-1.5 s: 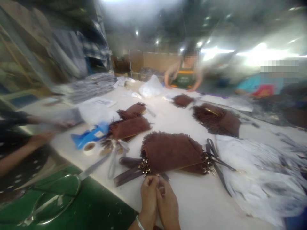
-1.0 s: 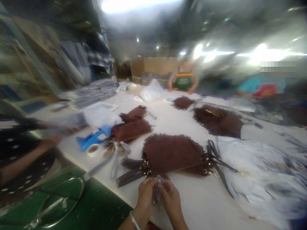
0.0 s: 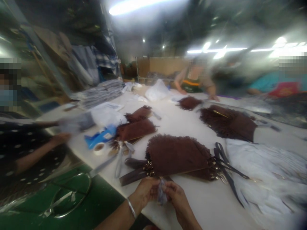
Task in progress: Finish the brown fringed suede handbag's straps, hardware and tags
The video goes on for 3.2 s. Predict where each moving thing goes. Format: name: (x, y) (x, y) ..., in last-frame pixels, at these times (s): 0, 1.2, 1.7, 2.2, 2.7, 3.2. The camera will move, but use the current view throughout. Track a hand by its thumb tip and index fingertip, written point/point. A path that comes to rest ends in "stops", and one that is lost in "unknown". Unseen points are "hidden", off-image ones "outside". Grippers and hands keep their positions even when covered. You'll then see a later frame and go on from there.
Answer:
left hand: (160, 182)/(159, 182) (163, 180)/(161, 186) (163, 180)/(164, 184) (164, 183)/(166, 185) stops
right hand: (163, 185)/(164, 188) (160, 186)/(162, 196) (161, 187)/(160, 192) (161, 191)/(158, 194) (160, 201)/(162, 209) (160, 203)/(162, 211)

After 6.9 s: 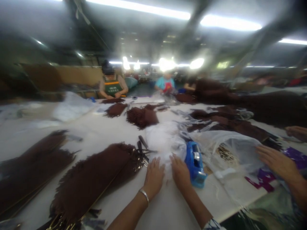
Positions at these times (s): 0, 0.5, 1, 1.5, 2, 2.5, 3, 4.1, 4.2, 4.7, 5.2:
long clear plastic sleeve: hidden hidden hidden (171, 172) (182, 195) (148, 212) outside outside outside outside outside
left hand: (161, 172)/(165, 164) (162, 167)/(163, 156) (164, 169)/(164, 158) (166, 166)/(170, 156) (164, 165)/(169, 157) (147, 224)/(148, 214) outside unknown
right hand: (174, 165)/(169, 157) (168, 161)/(169, 163) (171, 164)/(172, 169) (173, 179)/(172, 183) (188, 195)/(190, 202) (153, 204)/(158, 213) outside outside outside outside outside

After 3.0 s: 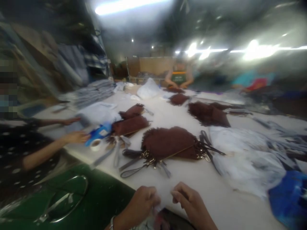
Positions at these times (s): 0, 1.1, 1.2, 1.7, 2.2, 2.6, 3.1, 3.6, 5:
long clear plastic sleeve: (163, 197) (121, 198) (119, 201) (114, 198) (113, 196) (113, 194) (114, 195) (114, 194) (119, 196)
dark brown wrist strap with gold clasp: (131, 172) (131, 172) (131, 172) (129, 173) (129, 175) (128, 180) (129, 176) (129, 178) (130, 184)
right hand: (173, 191)/(175, 201) (132, 182)/(135, 186) (136, 173)/(136, 173) (137, 170)/(133, 170) (135, 172)/(133, 172) (135, 175)/(133, 176) (136, 172)/(134, 172) (135, 173)/(134, 175) (136, 175)/(138, 180)

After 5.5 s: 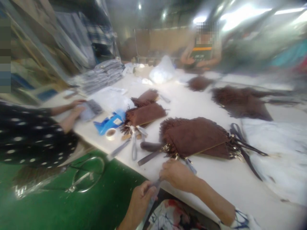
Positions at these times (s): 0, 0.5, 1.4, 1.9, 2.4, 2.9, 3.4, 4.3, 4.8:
long clear plastic sleeve: (152, 197) (149, 188) (161, 180) (166, 178) (171, 178) (170, 180) (166, 177) (167, 178) (166, 175)
dark brown wrist strap with gold clasp: (156, 185) (157, 174) (164, 173) (168, 172) (172, 173) (171, 175) (167, 174) (168, 175) (167, 173)
left hand: (155, 188)/(158, 188) (153, 179)/(153, 186) (168, 163)/(170, 169) (176, 154)/(177, 162) (179, 151)/(178, 157) (183, 162)/(179, 157) (182, 157)/(180, 157) (186, 161)/(180, 156) (176, 159)/(173, 162)
right hand: (162, 178)/(164, 181) (178, 158)/(174, 157) (174, 161)/(173, 161) (177, 158)/(171, 154) (182, 155)/(177, 153) (184, 156)/(177, 155) (181, 155)/(176, 156) (178, 157)/(177, 158) (179, 153)/(180, 154)

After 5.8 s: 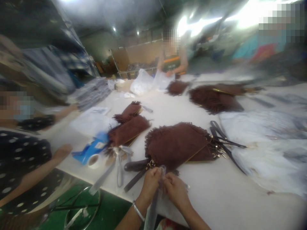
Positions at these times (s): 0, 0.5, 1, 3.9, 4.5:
long clear plastic sleeve: (155, 199) (157, 199) (160, 198) (153, 211) (150, 207)
dark brown wrist strap with gold clasp: (155, 197) (157, 198) (160, 198) (154, 209) (150, 205)
left hand: (162, 169)/(163, 174) (160, 178)/(159, 181) (160, 179)/(159, 181) (164, 180)/(161, 180) (161, 180)/(161, 181)
right hand: (164, 176)/(165, 186) (165, 179)/(165, 184) (166, 182)/(164, 181) (245, 201)/(238, 193) (162, 179)/(159, 185)

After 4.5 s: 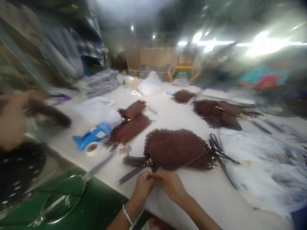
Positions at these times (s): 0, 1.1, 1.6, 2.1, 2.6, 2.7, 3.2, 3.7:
long clear plastic sleeve: (144, 201) (149, 200) (149, 201) (150, 201) (150, 202) (150, 202) (156, 199) (157, 198)
dark brown wrist strap with gold clasp: (144, 200) (150, 199) (149, 200) (150, 201) (150, 201) (150, 201) (156, 199) (157, 198)
right hand: (159, 177)/(156, 182) (161, 178)/(157, 171) (162, 179)/(156, 175) unknown

